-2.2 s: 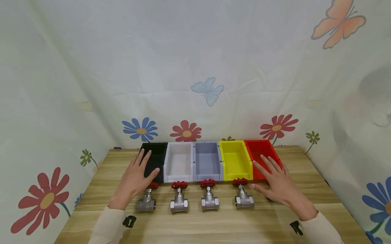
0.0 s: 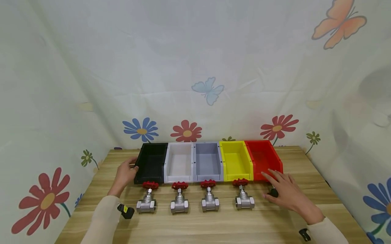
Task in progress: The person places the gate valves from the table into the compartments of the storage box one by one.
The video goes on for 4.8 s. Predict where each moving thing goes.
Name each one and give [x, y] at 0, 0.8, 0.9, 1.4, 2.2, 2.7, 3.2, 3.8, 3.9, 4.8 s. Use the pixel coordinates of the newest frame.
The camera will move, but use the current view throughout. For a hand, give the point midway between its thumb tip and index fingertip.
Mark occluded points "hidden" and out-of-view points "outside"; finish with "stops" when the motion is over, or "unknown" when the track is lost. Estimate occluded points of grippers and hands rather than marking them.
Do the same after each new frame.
black gate valve with red handwheel: [274, 194] [274, 194] [274, 194] [274, 194] [274, 194] [275, 195] [276, 195] [274, 187] [274, 186] [275, 181]
right hand: [257, 183] [259, 191] [259, 192] [263, 192] [264, 191] [264, 192] [265, 191] [264, 183] [264, 182] [264, 177]

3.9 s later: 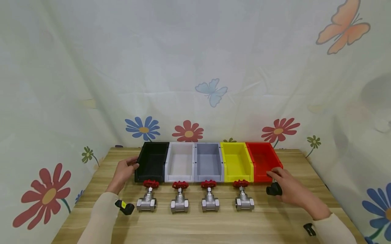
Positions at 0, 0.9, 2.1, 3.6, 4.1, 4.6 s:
black gate valve with red handwheel: [275, 188] [275, 183] [272, 161] [262, 161] [260, 164] [260, 165]
right hand: [264, 184] [265, 179] [262, 159] [253, 159] [251, 162] [251, 163]

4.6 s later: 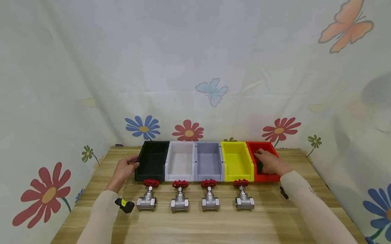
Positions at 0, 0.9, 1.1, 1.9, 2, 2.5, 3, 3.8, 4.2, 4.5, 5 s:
right hand: [251, 162] [252, 163] [252, 162] [256, 158] [256, 158] [255, 158] [254, 160] [251, 162] [250, 166] [248, 170] [244, 181]

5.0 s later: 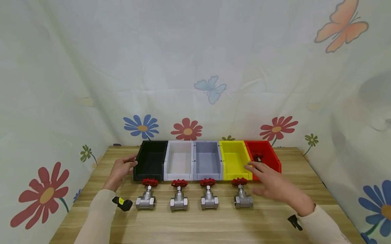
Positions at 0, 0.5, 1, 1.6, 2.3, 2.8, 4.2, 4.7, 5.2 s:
silver gate valve with red handwheel: [243, 195] [243, 195] [243, 195] [243, 195] [243, 195] [241, 195] [242, 190] [242, 183] [242, 172]
right hand: [242, 179] [237, 189] [234, 192] [232, 191] [231, 192] [232, 191] [232, 188] [233, 181] [234, 171]

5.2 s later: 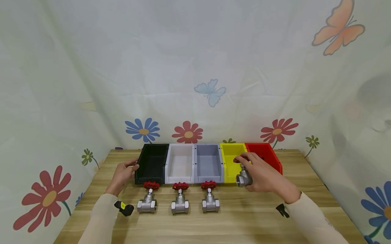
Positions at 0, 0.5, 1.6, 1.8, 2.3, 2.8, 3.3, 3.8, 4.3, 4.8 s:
silver gate valve with red handwheel: [243, 174] [243, 167] [237, 157] [236, 156] [235, 156] [235, 158] [234, 160] stops
right hand: [235, 173] [234, 166] [229, 157] [228, 156] [227, 157] [226, 160] [225, 161] stops

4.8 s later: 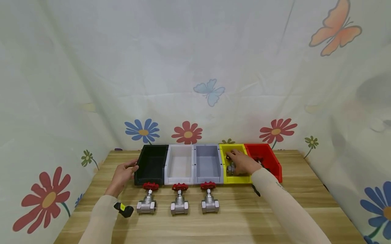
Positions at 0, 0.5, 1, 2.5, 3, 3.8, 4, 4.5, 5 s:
right hand: [224, 163] [224, 160] [223, 156] [217, 164] [209, 175] [200, 189] [199, 191] [198, 194] [198, 195]

